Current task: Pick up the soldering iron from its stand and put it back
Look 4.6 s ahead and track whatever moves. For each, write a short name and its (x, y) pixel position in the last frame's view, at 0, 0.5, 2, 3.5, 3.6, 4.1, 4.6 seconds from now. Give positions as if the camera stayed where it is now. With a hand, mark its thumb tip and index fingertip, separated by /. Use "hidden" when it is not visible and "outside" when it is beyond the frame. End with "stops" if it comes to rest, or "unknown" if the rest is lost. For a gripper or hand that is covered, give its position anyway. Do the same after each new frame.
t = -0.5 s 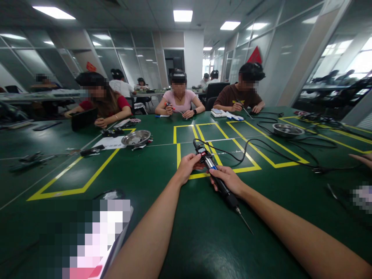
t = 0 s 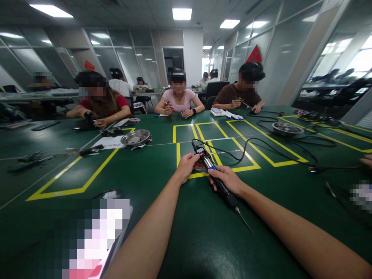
right hand: (210, 170)/(211, 176) (211, 170)/(211, 176) (213, 168)/(210, 171) (223, 158)/(220, 163) (223, 158)/(222, 163) (213, 166)/(207, 170) (212, 168)/(207, 172)

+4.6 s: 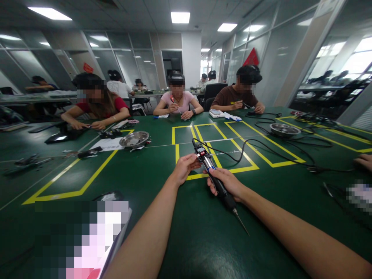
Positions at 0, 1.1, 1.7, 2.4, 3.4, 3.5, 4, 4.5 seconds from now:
black corded electric screwdriver (soldering-iron-like tool): (215, 179) hidden (282, 147) (215, 162) (215, 176) stops

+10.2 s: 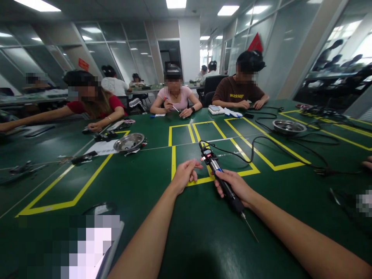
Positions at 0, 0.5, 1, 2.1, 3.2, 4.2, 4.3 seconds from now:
black corded electric screwdriver (soldering-iron-like tool): (221, 179) (216, 180) (216, 182) (216, 183) (216, 191) stops
left hand: (196, 161)/(200, 165) (199, 162)/(200, 166) (199, 162)/(200, 164) (198, 163)/(198, 166) (194, 170)/(192, 172) (194, 169)/(196, 168) (194, 170)/(196, 169)
right hand: (218, 172)/(216, 176) (212, 174)/(212, 178) (211, 174)/(211, 178) (211, 176)/(212, 183) (212, 185)/(207, 187) stops

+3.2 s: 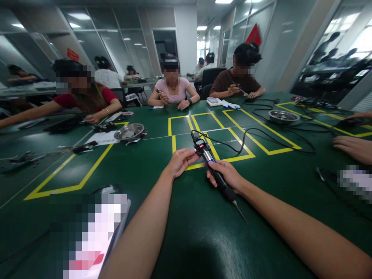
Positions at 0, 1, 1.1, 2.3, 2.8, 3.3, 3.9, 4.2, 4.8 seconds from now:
black corded electric screwdriver (soldering-iron-like tool): (214, 169) (215, 169) (214, 168) (220, 159) (282, 132) (253, 145) (209, 166) stops
right hand: (211, 162)/(206, 165) (212, 162)/(207, 165) (212, 162)/(207, 165) (216, 157)/(217, 159) (275, 135)/(279, 135) unknown

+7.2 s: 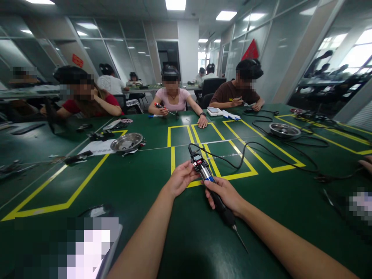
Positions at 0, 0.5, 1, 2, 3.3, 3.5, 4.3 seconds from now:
black corded electric screwdriver (soldering-iron-like tool): (212, 188) (212, 186) (213, 189) (214, 190) (261, 163) (282, 152) (228, 168)
left hand: (193, 165)/(198, 161) (193, 164)/(197, 159) (194, 165)/(197, 160) (195, 169)/(199, 164) (201, 171)/(197, 166) (200, 171)/(198, 167) (193, 162)/(196, 167)
right hand: (207, 181)/(207, 186) (206, 180)/(207, 185) (207, 182)/(206, 186) (210, 184)/(205, 186) (250, 161)/(255, 163) (275, 154)/(279, 154) (220, 161)/(221, 165)

